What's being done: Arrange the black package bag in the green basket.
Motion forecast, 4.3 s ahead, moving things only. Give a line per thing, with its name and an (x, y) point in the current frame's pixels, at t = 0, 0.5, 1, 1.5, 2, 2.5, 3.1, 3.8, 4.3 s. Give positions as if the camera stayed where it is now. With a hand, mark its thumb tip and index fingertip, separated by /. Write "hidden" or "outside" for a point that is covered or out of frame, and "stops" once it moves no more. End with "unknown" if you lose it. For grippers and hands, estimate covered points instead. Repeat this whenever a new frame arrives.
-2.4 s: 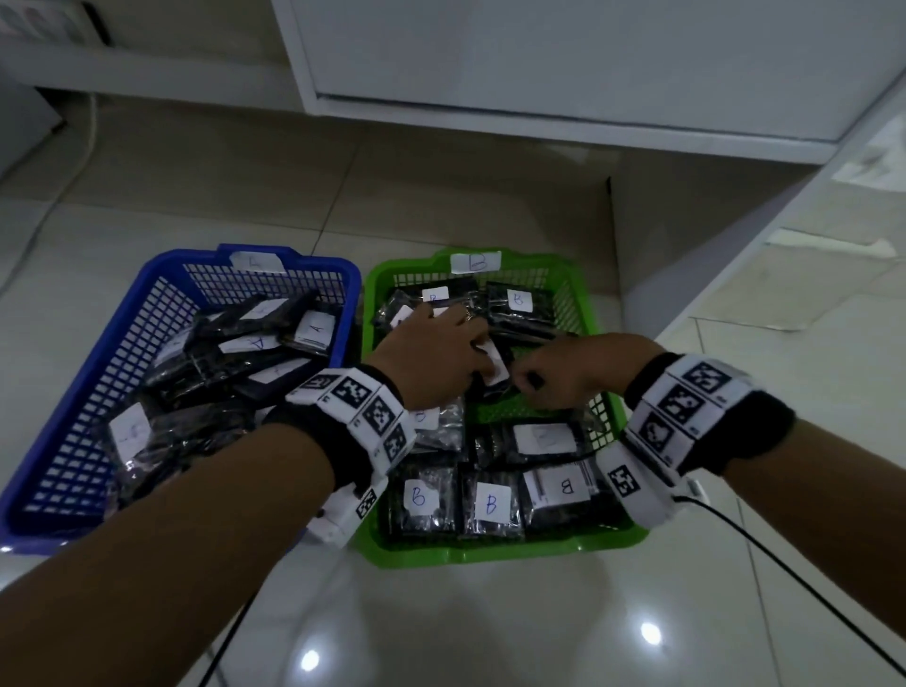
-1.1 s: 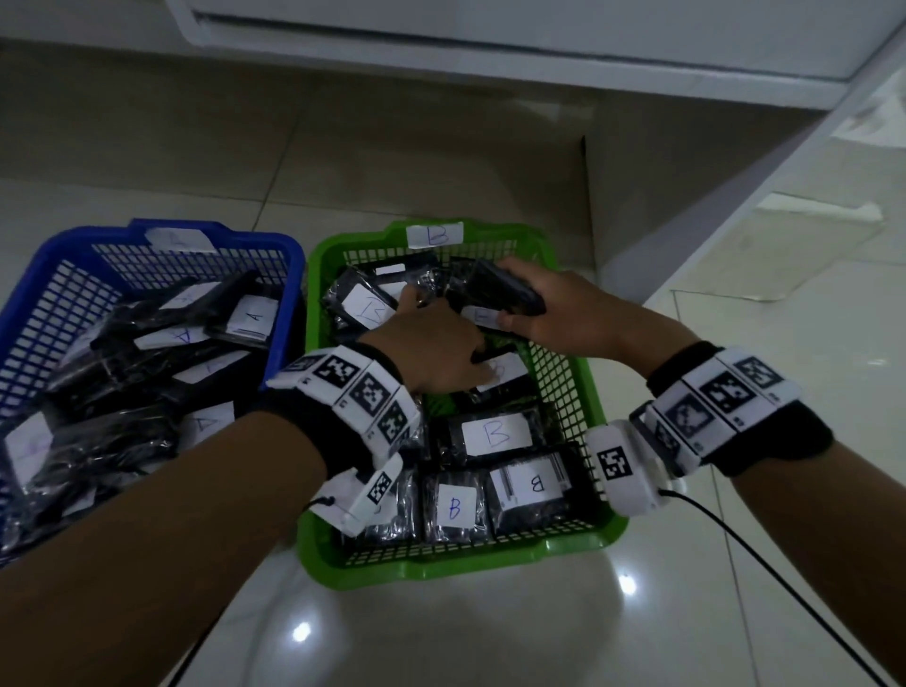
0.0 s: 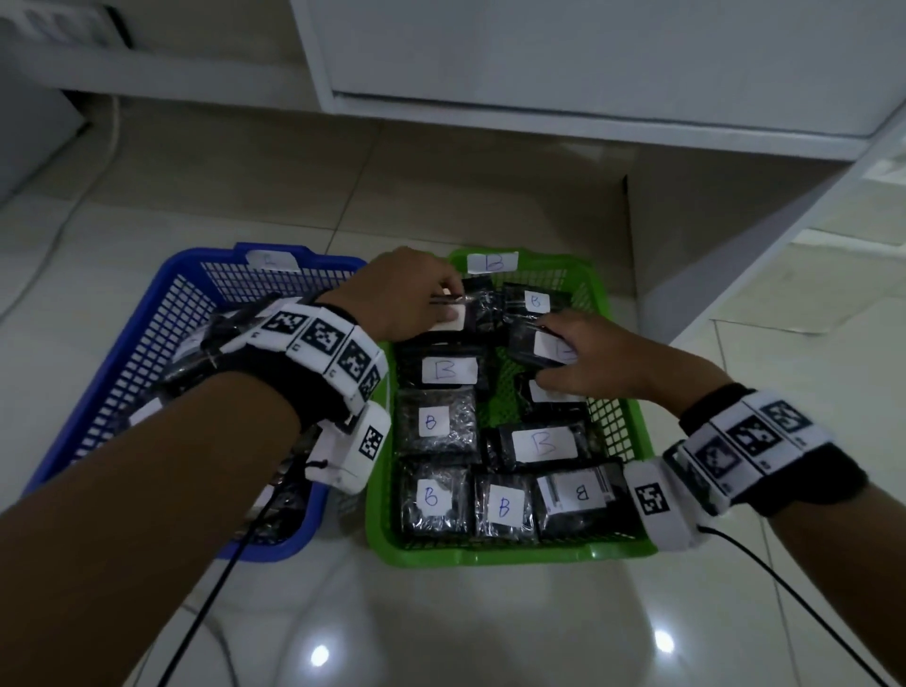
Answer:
black package bag labelled B: (549, 346) (538, 360) (494, 437) (494, 461) stops
black package bag labelled B: (449, 370) (449, 370) (414, 435) (424, 431) stops
black package bag labelled B: (450, 317) (445, 370) stops
black package bag labelled B: hidden (440, 284) (439, 316) (454, 314) (454, 302) (449, 298) (457, 291) (449, 295) (453, 335)
black package bag labelled B: hidden hidden hidden (527, 328) (534, 345) (532, 352) (532, 347) (534, 346) (540, 320)
left hand: (458, 311)/(460, 292) (427, 263)/(446, 267) (445, 414)/(443, 397) (441, 333)/(450, 290) (448, 304)/(434, 297) (433, 282)/(442, 277) (446, 276)/(451, 263) (432, 279)/(440, 274) (458, 368)/(447, 321)
right hand: (536, 376)/(530, 353) (532, 361)/(521, 333) (493, 431)/(491, 410) (521, 353)/(515, 320) (544, 349)/(537, 323) (547, 333)/(517, 327) (539, 331)/(525, 319) (541, 326)/(522, 318) (553, 304)/(534, 296)

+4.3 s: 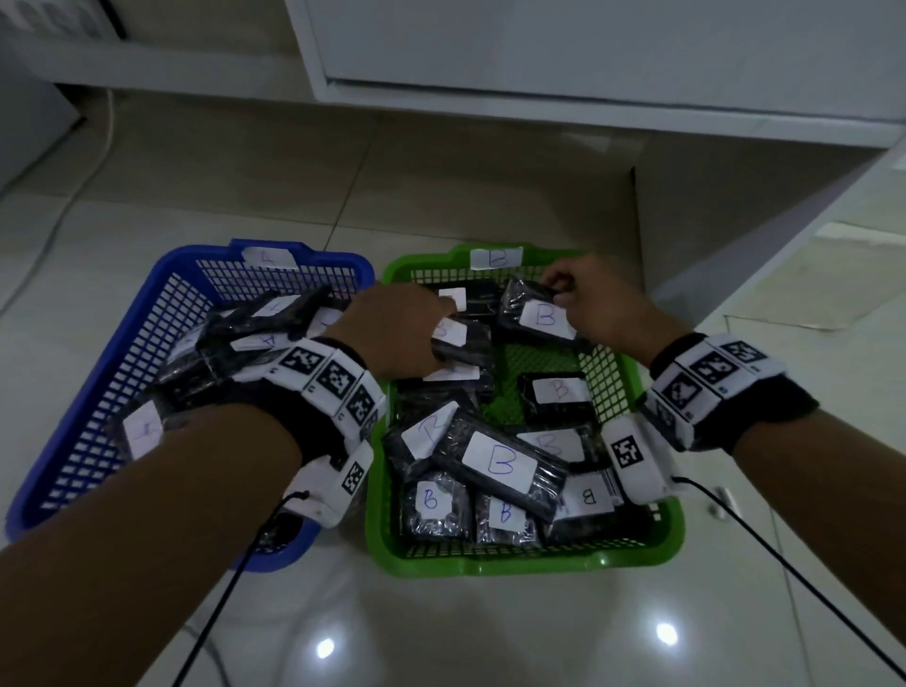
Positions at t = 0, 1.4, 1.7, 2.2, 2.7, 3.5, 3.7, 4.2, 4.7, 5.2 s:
black package bag labelled B: (453, 375) (453, 375) (453, 375) (453, 375) (453, 375) (467, 352) (540, 375) (553, 403) stops
black package bag labelled B: (454, 334) (441, 313) (438, 317) (445, 304) (442, 296) (428, 267) (443, 269) (451, 269) (421, 276) (432, 310)
black package bag labelled B: (545, 317) (515, 414) (544, 367) (537, 359) (531, 359) (541, 360) (538, 359) (531, 359) (535, 359) (539, 359)
small black package bag labelled B: (438, 347) (438, 347) (438, 347) (438, 347) (438, 347) (438, 347) (438, 347) (438, 347) (436, 361) (495, 335)
left hand: (461, 369)/(449, 319) (443, 308)/(433, 298) (435, 309)/(431, 286) (436, 291)/(440, 270) (435, 287)/(438, 267) (416, 258)/(414, 234) (430, 259)/(428, 237) (441, 261)/(438, 239) (409, 265)/(407, 242) (431, 299)/(425, 276)
right hand: (559, 301)/(539, 293) (504, 387)/(471, 401) (543, 343)/(518, 332) (550, 343)/(524, 333) (535, 363)/(543, 358) (508, 337)/(499, 332) (567, 353)/(554, 351) (558, 349)/(553, 355) (463, 388)/(459, 338) (515, 347)/(501, 305)

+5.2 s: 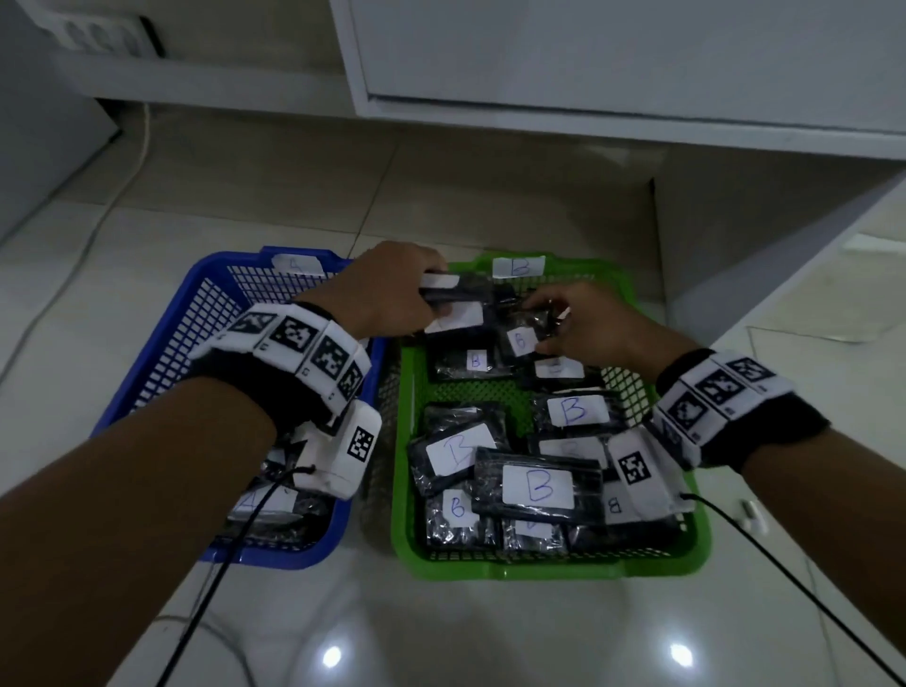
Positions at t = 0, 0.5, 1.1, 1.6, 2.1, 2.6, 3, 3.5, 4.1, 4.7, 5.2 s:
black package bag labelled B: (538, 486) (538, 486) (538, 486) (538, 486) (538, 486) (538, 486) (538, 486) (549, 509) (459, 318) (487, 371) (480, 385)
black package bag labelled B: (457, 316) (515, 324) (532, 304) (541, 299) (552, 295) (569, 289) (582, 289) (551, 330) (573, 327) (576, 316) (572, 312)
small black package bag labelled B: (522, 340) (571, 323) hidden hidden hidden hidden hidden hidden hidden hidden hidden
black package bag with small B label: (477, 360) (477, 360) (477, 360) (477, 360) (478, 360) (480, 353) (569, 400) stops
left hand: (457, 305)/(451, 283) (516, 317)/(504, 300) (557, 321)/(530, 313) (486, 316)/(481, 317) (451, 368)/(462, 336) (475, 372)/(454, 348) (570, 433)/(563, 384) (534, 512)/(533, 475) (444, 303)/(449, 288) (466, 347)/(480, 339) (484, 383)/(466, 355)
right hand: (537, 354)/(523, 312) (574, 329)/(555, 327) (539, 309)/(522, 295) (563, 280)/(556, 281) (576, 279)/(572, 280) (598, 273)/(595, 273) (613, 277)/(605, 278) (576, 309)/(569, 304) (604, 309)/(598, 305) (609, 305)/(609, 300) (600, 299)/(602, 295)

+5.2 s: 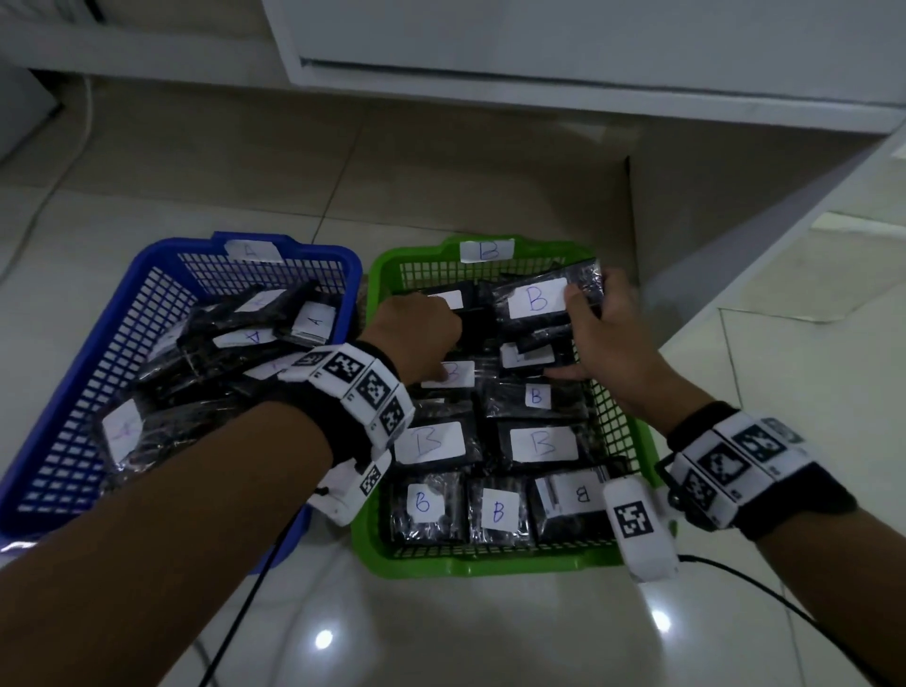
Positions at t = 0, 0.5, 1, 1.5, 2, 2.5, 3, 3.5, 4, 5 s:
black package bag labelled B: (450, 374) (450, 374) (450, 374) (449, 371) (453, 353) (445, 355) (445, 355) (445, 355) (445, 355) (434, 357)
black package bag labelled B: (541, 297) (543, 296) (542, 297) (529, 299) (534, 295) (541, 291) (490, 272) (431, 293) (459, 320) (430, 290)
black package bag with small B label: (447, 300) (443, 321) (470, 315) hidden hidden hidden hidden hidden hidden hidden
left hand: (453, 373)/(434, 343) (433, 318)/(424, 300) (452, 342)/(441, 314) (468, 374)/(462, 345) (457, 338)/(456, 327) (451, 305)/(433, 315) (487, 333)/(487, 282) (448, 342)/(417, 300) (462, 374)/(439, 312) (421, 278)/(420, 271)
right hand: (568, 283)/(571, 279) (569, 283)/(571, 277) (565, 282)/(569, 282) (558, 278)/(557, 274) (562, 275)/(560, 271) (570, 275)/(564, 274) (574, 234)/(510, 270) (542, 320)/(528, 308) (522, 334)/(518, 304) (482, 375)/(468, 337)

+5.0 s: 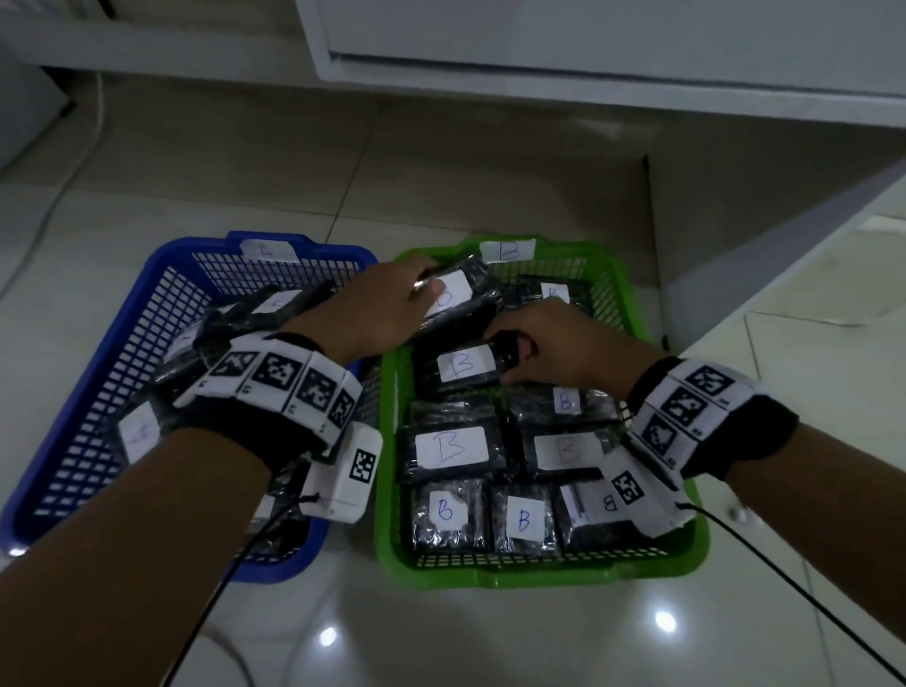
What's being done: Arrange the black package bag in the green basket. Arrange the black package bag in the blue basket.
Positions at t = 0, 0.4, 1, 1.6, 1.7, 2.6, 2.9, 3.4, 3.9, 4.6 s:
black package bag labelled B: (466, 364) (481, 377) (481, 377) (481, 377) (481, 377) (481, 377) (481, 377) (481, 377) hidden hidden
black package bag labelled B: (452, 448) (452, 448) (452, 448) (466, 383) (465, 348) (455, 375) stops
black package bag labelled B: (450, 292) (528, 334) (551, 361) stops
left hand: (443, 280)/(440, 272) (524, 325)/(525, 307) (518, 367)/(512, 353) (483, 392)/(476, 373) (480, 340)/(478, 326) (457, 329)/(470, 332) (406, 346)/(409, 352) (275, 350)/(268, 357) (207, 401)/(209, 380) (195, 486)/(207, 375)
right hand: (504, 379)/(489, 340) (598, 367)/(593, 355) (574, 427)/(561, 382) (567, 424)/(556, 384) (567, 422)/(554, 383) (583, 372)/(572, 349) (471, 462)/(464, 428) (354, 462)/(343, 435) (294, 357)/(291, 362) (236, 498)/(259, 430)

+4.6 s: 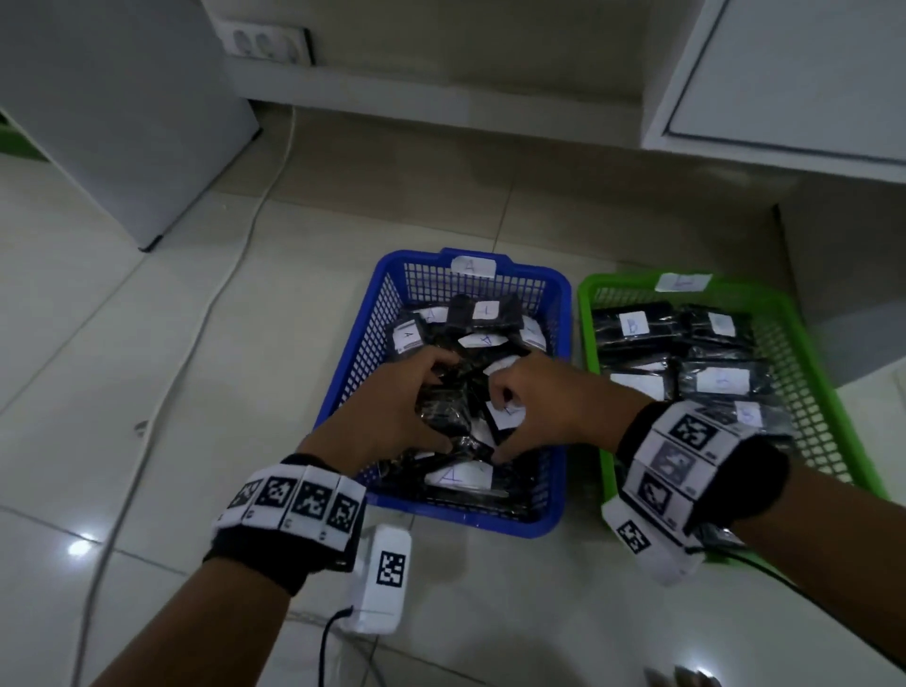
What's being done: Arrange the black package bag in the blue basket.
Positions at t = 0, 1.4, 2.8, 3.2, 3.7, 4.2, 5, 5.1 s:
black package bag labelled A: hidden (452, 312) (471, 368) (468, 385) (454, 402) (439, 367) stops
black package bag labelled A: hidden hidden (531, 355) (508, 386) (501, 401) (508, 406) (512, 422) (513, 423)
black package bag labelled A: (483, 341) (467, 334) (442, 452) stops
left hand: (452, 452)/(461, 364) (459, 361)/(451, 336) (475, 377)/(451, 331) (471, 389)/(451, 357) (458, 408)/(451, 365) (424, 330)/(428, 331) (450, 340)/(467, 325) (461, 351)/(476, 339)
right hand: (496, 465)/(504, 412) (486, 343)/(468, 316) (531, 391)/(514, 344) (524, 424)/(486, 341) (533, 427)/(494, 351) (528, 431)/(486, 356) (525, 426)/(478, 355) (523, 415)/(483, 350)

